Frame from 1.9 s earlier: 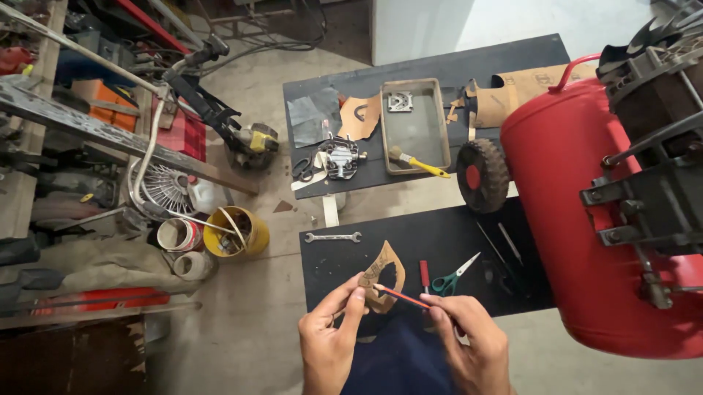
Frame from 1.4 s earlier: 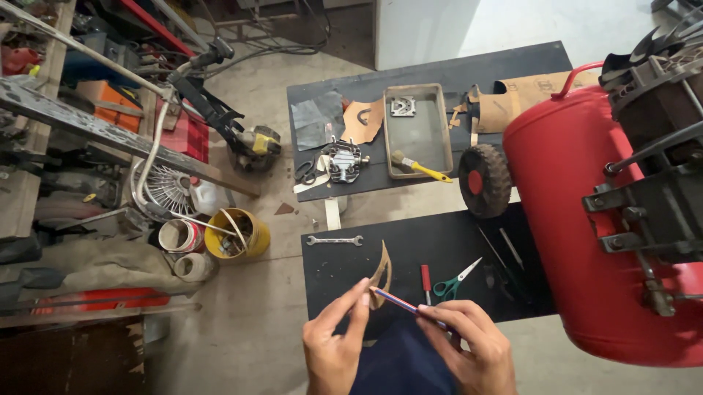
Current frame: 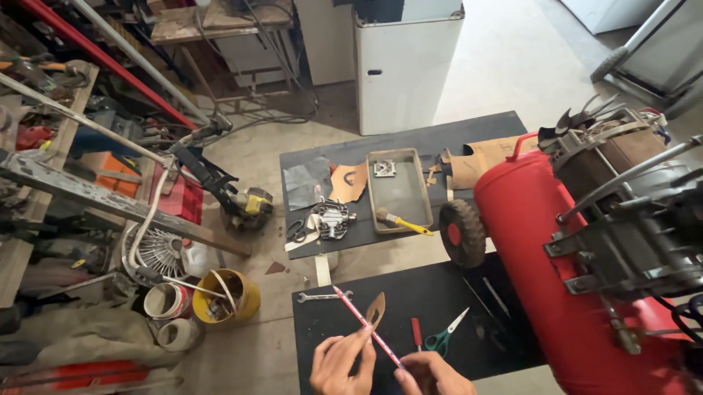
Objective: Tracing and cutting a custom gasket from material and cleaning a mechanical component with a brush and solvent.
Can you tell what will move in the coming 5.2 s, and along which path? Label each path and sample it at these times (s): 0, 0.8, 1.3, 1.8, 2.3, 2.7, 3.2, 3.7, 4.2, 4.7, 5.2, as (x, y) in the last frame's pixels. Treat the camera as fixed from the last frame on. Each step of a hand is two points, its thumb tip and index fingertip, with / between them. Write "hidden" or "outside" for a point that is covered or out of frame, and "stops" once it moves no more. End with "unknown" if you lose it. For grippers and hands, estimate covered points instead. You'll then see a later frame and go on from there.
brown paper gasket: (375, 312) (377, 314) (404, 339) (381, 328) (396, 332) (395, 323) (392, 321) (395, 311) (393, 322) (383, 334) (378, 335)
red and blue pencil: (370, 329) (356, 317) (385, 326) (436, 215) (447, 280) (448, 298) (413, 343) (408, 345) (399, 340) (404, 353) (392, 348)
left hand: (364, 333)/(370, 328) (368, 340)/(372, 334) (391, 356)/(398, 354) (359, 339)/(356, 320) (372, 338)/(377, 324) (381, 332)/(387, 314) (372, 332)/(375, 310) (379, 337)/(384, 315) (389, 340)/(382, 336) (388, 369)/(404, 369) (384, 366)/(395, 369)
right hand: (397, 367)/(400, 366) (406, 357)/(405, 355) (368, 319)/(388, 331) (440, 232)/(421, 261) (416, 319)/(449, 309) (413, 321)/(416, 300) (428, 371)/(419, 349) (422, 369)/(414, 344) (408, 363)/(412, 338) (424, 355)/(416, 375) (421, 363)/(409, 368)

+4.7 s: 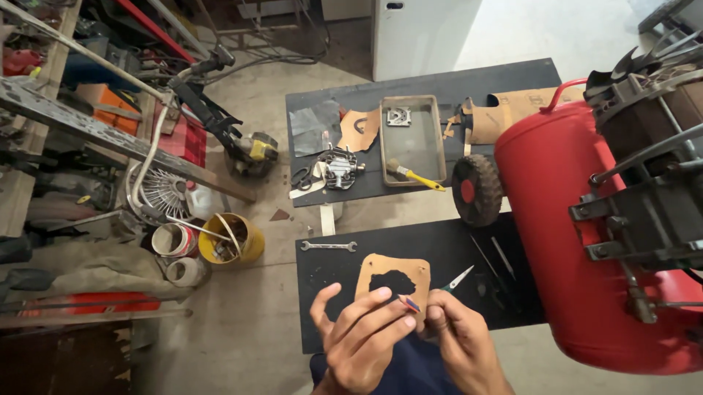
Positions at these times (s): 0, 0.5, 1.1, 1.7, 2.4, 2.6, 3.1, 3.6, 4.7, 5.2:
brown paper gasket: (393, 286) (388, 287) (383, 283) (391, 285) (385, 289) (386, 290) (469, 332) (414, 356) (408, 355) (402, 364)
red and blue pencil: (411, 305) (399, 300) (397, 293) (394, 309) (402, 309) (401, 299) (415, 340) (410, 328) (382, 339) (396, 345)
left hand: (396, 321)/(413, 322) (393, 318)/(403, 322) (389, 309)/(397, 313) (395, 315)/(396, 320) (377, 329)/(402, 329) (390, 328)/(404, 328) (410, 337)/(372, 300) (360, 307)/(393, 294) (390, 325)/(393, 304) (399, 331)/(399, 312)
right hand: (432, 308)/(421, 327) (428, 317)/(415, 320) (410, 325)/(418, 312) (415, 326)/(415, 313) (414, 333)/(416, 323) (425, 327)/(403, 329) (432, 313)/(421, 309) (436, 312)/(434, 310) (419, 306)/(407, 314) (412, 307)/(417, 308)

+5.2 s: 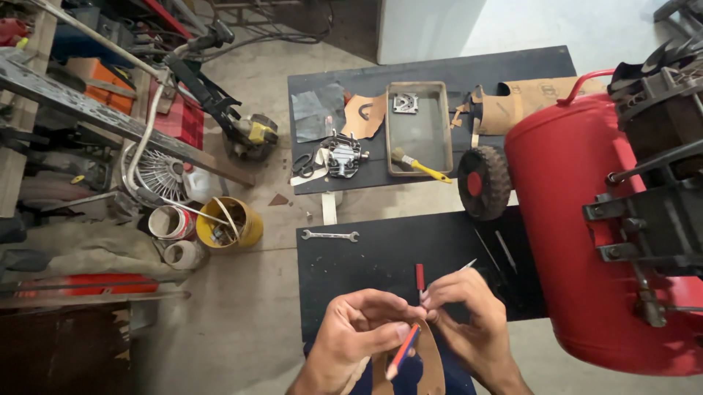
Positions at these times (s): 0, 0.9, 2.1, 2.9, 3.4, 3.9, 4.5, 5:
brown paper gasket: (411, 365) (417, 366) (425, 359) (415, 348) (416, 355) (409, 346) (415, 339) (407, 339)
red and blue pencil: (405, 346) (420, 309) (415, 327) (392, 308) (415, 315) (448, 247) (463, 275) (454, 279)
left hand: (408, 331)/(408, 311) (412, 329)/(415, 311) (418, 322)/(423, 303) (409, 311)/(408, 290) (407, 313)/(413, 300) (397, 313)/(395, 286) (409, 318)/(397, 290) (404, 320)/(388, 291)
right hand: (423, 307)/(428, 308) (427, 287)/(411, 291) (438, 301)/(439, 305) (433, 305)/(420, 294) (422, 294)/(433, 293) (440, 269)/(435, 266) (427, 306)/(427, 312) (419, 310)/(425, 321)

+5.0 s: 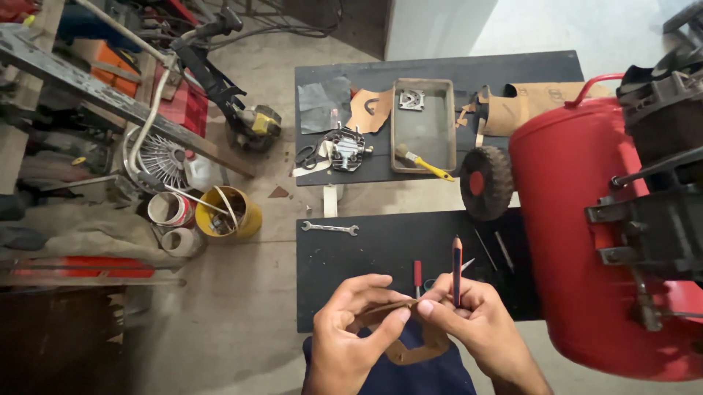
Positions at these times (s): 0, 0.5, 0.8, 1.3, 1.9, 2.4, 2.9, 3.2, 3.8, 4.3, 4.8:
brown paper gasket: (409, 331) (353, 335) (333, 339) (387, 345) (451, 345) (392, 353) (361, 354) (395, 347) (448, 310) (372, 308) (370, 272)
red and blue pencil: (457, 274) (401, 267) (379, 275) (423, 295) (467, 278) (398, 286) (381, 287) (416, 284) (480, 239) (441, 252) (441, 253)
left hand: (407, 312)/(392, 283) (348, 317)/(348, 302) (328, 317)/(327, 308) (378, 315)/(380, 313) (440, 323)/(434, 306) (369, 318)/(369, 315) (348, 314)/(348, 306) (383, 317)/(383, 305) (406, 320)/(409, 298) (344, 288)/(342, 270) (317, 284)/(376, 287)
right hand: (421, 304)/(426, 315) (370, 300)/(379, 313) (350, 308)/(357, 321) (395, 320)/(400, 325) (447, 309)/(453, 319) (387, 311)/(396, 322) (363, 312)/(371, 324) (395, 309)/(400, 320) (453, 270)/(470, 286) (426, 288)/(421, 290) (400, 274)/(404, 291)

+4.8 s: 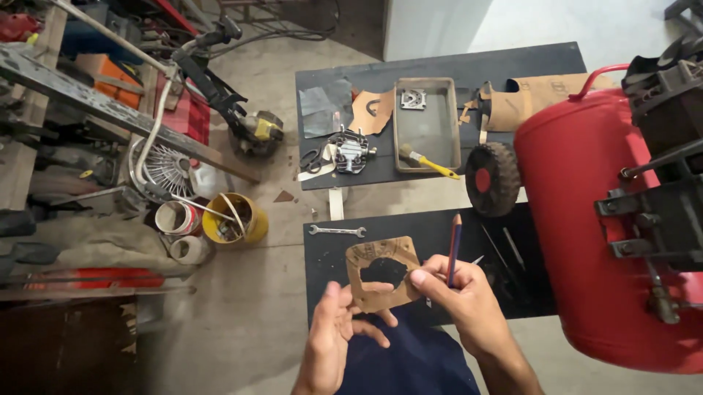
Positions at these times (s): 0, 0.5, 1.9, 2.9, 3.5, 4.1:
brown paper gasket: (383, 274) (385, 287) (389, 288) (424, 357) (425, 360) (408, 356)
red and blue pencil: (454, 252) (448, 257) (433, 286) (431, 320) (423, 319) (405, 312)
left hand: (332, 288)/(390, 289) (391, 303)/(392, 281) (387, 293)/(391, 279) (414, 354)/(429, 326) (423, 341)/(430, 329) (405, 336)/(409, 320)
right hand: (413, 275)/(418, 292) (421, 283)/(416, 286) (467, 307)/(465, 295) (438, 327)/(442, 325) (448, 334)/(433, 303) (432, 333)/(428, 321)

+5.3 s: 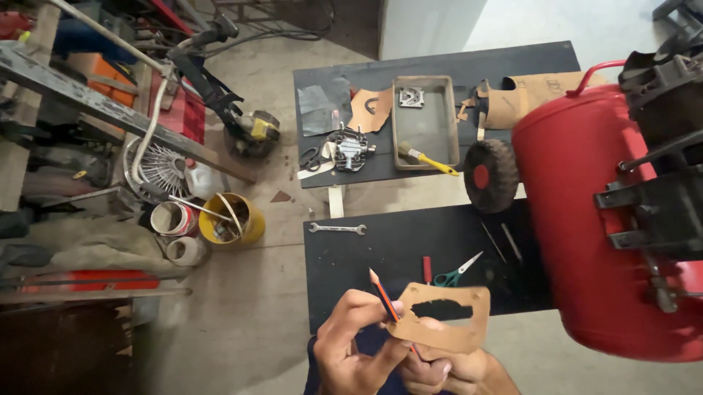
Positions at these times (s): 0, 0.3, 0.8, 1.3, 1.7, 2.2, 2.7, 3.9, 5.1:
brown paper gasket: (439, 316) (386, 287) (384, 296) (439, 295) (465, 278) (454, 264) (434, 251) (461, 271) (441, 264)
red and blue pencil: (391, 309) (371, 334) (371, 348) (399, 322) (417, 300) (401, 287) (425, 279) (421, 288) (538, 254)
left hand: (410, 330)/(397, 308) (359, 327)/(357, 325) (372, 352)/(360, 323) (428, 322)/(429, 309) (455, 306)/(455, 284) (449, 297)/(445, 275) (441, 289)/(443, 271) (444, 288)/(446, 269) (463, 295)/(458, 280)
right hand: (409, 358)/(437, 370) (375, 330)/(373, 318) (375, 347)/(358, 319) (419, 314)/(409, 297) (447, 298)/(443, 288) (444, 289)/(431, 280) (447, 303)/(419, 268) (428, 290)/(426, 289) (475, 290)/(479, 299)

